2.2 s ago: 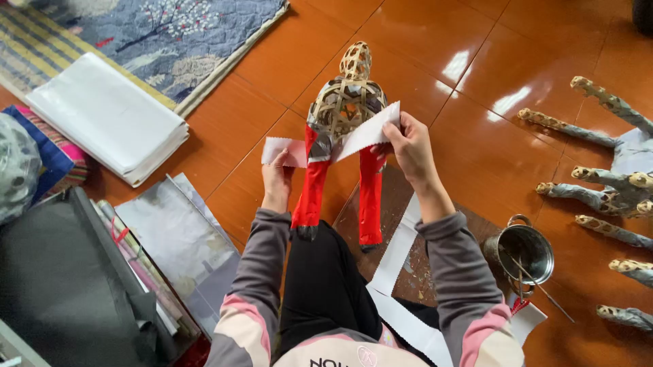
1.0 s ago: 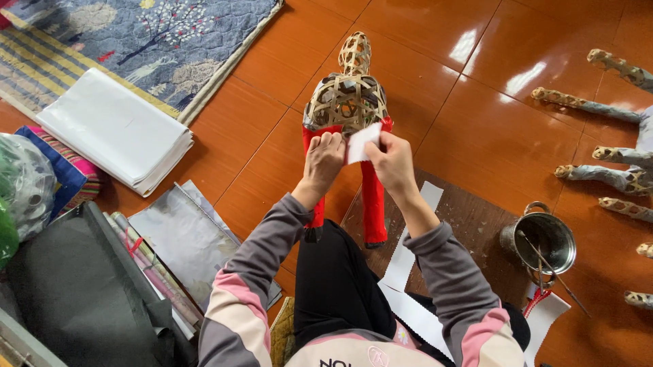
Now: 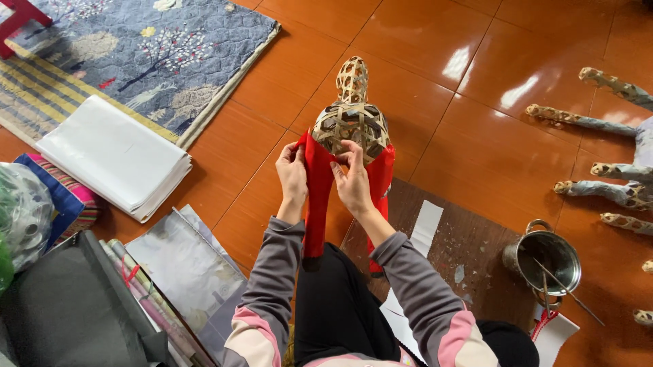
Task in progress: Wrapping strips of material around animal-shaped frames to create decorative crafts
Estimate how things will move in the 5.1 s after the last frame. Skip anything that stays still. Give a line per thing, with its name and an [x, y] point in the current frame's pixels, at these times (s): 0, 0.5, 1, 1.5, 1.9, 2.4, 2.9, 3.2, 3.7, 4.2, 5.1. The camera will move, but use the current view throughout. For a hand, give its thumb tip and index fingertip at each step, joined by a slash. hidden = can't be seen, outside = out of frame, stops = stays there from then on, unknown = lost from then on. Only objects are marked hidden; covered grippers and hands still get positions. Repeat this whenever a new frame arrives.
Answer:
short red-and-white paper strip: [318, 158] [334, 159] [332, 169] hidden hidden hidden hidden hidden hidden hidden hidden
short red-and-white paper strip: [423, 232] [423, 232] [423, 232] [432, 249] [435, 254] [436, 253] [435, 254] [436, 251] [422, 250] [418, 239] [433, 232]
wooden glue stick: [545, 291] [545, 291] [545, 291] [545, 291] [545, 291] [527, 280] [515, 271] [481, 263] [427, 249] [427, 331] [532, 287]
left hand: [303, 143]/[304, 143] [322, 145]/[324, 137] [286, 161]/[301, 154] [405, 299]/[392, 287] [404, 307]/[393, 285] [410, 298]/[396, 281] [402, 290]/[398, 285] [411, 287]/[399, 276] [404, 293]/[403, 288] [405, 278]/[408, 278] [405, 211]/[413, 217]
right hand: [332, 163]/[343, 142] [346, 155]/[356, 141] [355, 173]/[360, 154] [407, 283]/[421, 252] [470, 254]/[486, 241] [526, 309]/[534, 303] [512, 289]/[494, 282] [481, 270]/[478, 265] [439, 283]/[438, 264] [438, 361]/[434, 341] [441, 251]/[440, 248]

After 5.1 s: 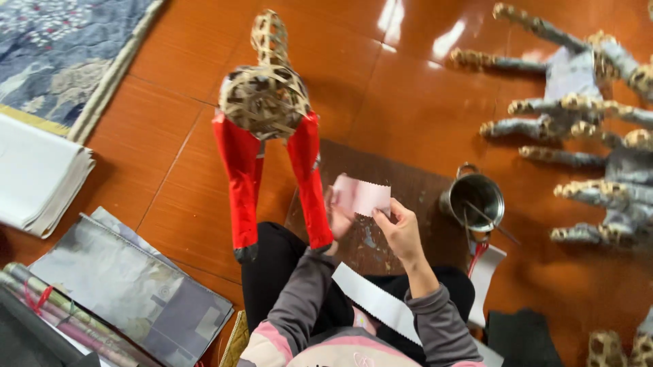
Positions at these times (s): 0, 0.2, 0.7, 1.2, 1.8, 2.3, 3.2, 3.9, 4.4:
bamboo horse frame with red legs: [267, 122] [267, 122] [267, 122] [267, 122] [305, 141] [300, 136] [308, 137] [319, 139] [330, 121]
short red-and-white paper strip: [361, 197] [331, 169] [316, 169] [303, 184] [308, 176] [301, 174] [325, 156] [327, 156] [331, 160]
left hand: [335, 178]/[345, 183] [291, 152]/[305, 154] [271, 152]/[274, 160] [307, 172]/[325, 189] [295, 181]/[316, 179] [318, 174]/[324, 171] [341, 181]/[337, 154] [334, 185]/[333, 158] [336, 190]/[309, 150]
right hand: [374, 213]/[373, 210] [357, 177]/[358, 181] [331, 179]/[333, 182] [326, 198]/[339, 205] [315, 211]/[314, 186] [363, 179]/[349, 168] [338, 144]/[334, 147] [342, 157]/[340, 136] [372, 154]/[357, 142]

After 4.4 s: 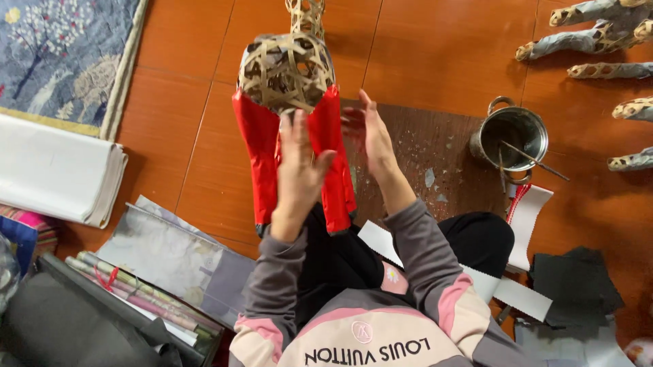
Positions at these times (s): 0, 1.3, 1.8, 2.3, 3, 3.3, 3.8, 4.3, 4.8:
bamboo horse frame with grey paper: hidden outside outside outside [340, 98] [348, 97] [350, 93] [339, 91] [339, 91]
black paper square: hidden hidden hidden hidden hidden [601, 294] [601, 294] [599, 292] [579, 290]
left hand: [336, 149]/[299, 109] [277, 143]/[247, 116] [312, 197]/[309, 203] [314, 196]/[313, 200] [357, 179]/[365, 172] [375, 185]/[370, 173] [369, 183]/[380, 192] [351, 215]/[353, 213] [365, 225]/[371, 223]
right hand: [374, 103]/[359, 92] [539, 155]/[547, 144] outside outside [368, 197]/[384, 175] [531, 238]/[537, 238] [539, 298]/[547, 291] [565, 285]/[573, 301] [555, 283]/[557, 286]

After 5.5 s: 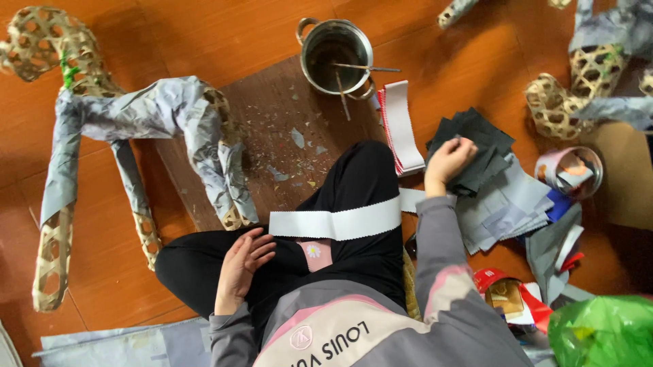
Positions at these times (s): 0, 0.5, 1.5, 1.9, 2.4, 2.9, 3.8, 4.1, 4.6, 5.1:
long red-and-white paper strip: [357, 221] [357, 221] [357, 221] [357, 221] [357, 221] [357, 221] [357, 221] [348, 223] [309, 154] [343, 99]
bamboo horse frame with grey paper: [143, 114] [143, 114] [150, 121] stops
black paper square: [464, 158] [280, 228] [195, 231] [211, 220] [225, 223] [237, 219] [223, 226] [225, 226] [230, 225] [224, 225]
left hand: [249, 237]/[261, 230] [263, 231]/[266, 228] [191, 240]/[230, 227] [229, 213]/[221, 211] [223, 200]/[202, 184] [233, 197]/[225, 194] [231, 197]/[232, 199] [234, 199]/[234, 201] [236, 198]/[237, 199] [226, 193]/[233, 188]
right hand: [457, 142]/[458, 141] [257, 282]/[250, 267] [223, 225]/[227, 224] [220, 202]/[225, 203] [220, 199]/[220, 189] [243, 219]/[250, 219] [232, 214]/[223, 207] [289, 223]/[285, 211] [282, 144]/[289, 132] [298, 73]/[298, 69]

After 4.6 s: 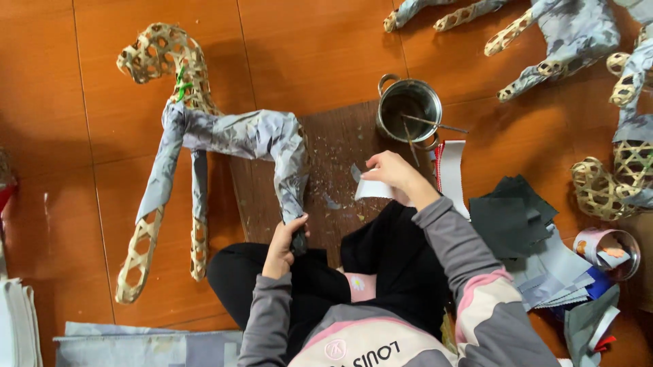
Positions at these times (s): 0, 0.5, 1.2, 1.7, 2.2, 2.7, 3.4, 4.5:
long red-and-white paper strip: [377, 189] [414, 142] [385, 119] [386, 141] [365, 184] [338, 219] [364, 202] [361, 217]
left hand: [307, 217]/[305, 218] [304, 211]/[307, 208] [302, 212]/[303, 208] [298, 213]/[303, 211] [276, 207]/[281, 208] [280, 227]/[280, 227] [283, 223]/[286, 229] [314, 227]/[296, 213]
right hand: [362, 175]/[367, 165] [384, 117]/[385, 113] [381, 133]/[399, 121] [368, 115]/[377, 111] [362, 163]/[349, 138] [292, 249]/[277, 232] [311, 225]/[318, 218] [285, 214]/[292, 215]

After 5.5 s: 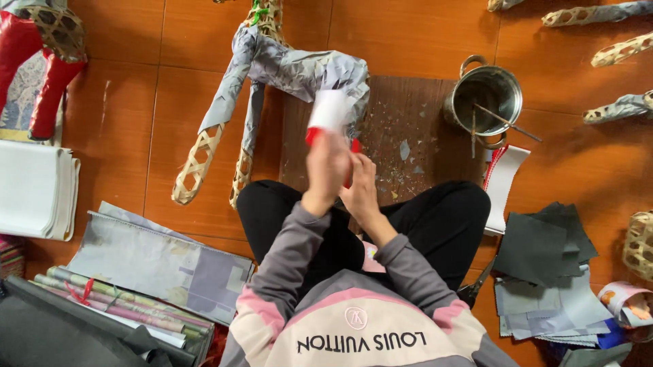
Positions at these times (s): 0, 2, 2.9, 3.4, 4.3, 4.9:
long red-and-white paper strip: [329, 117] [352, 131] [368, 154] [298, 102] [363, 151] [338, 165]
left hand: [343, 147]/[340, 142] [374, 170]/[365, 136] [350, 171]/[326, 145] [332, 127]/[315, 106] [351, 158]/[323, 134] [356, 170]/[328, 136]
right hand: [339, 180]/[349, 152] [352, 160]/[355, 156] [330, 149]/[331, 152] [331, 165]/[360, 134] [390, 155]/[393, 158] [334, 124]/[334, 146]

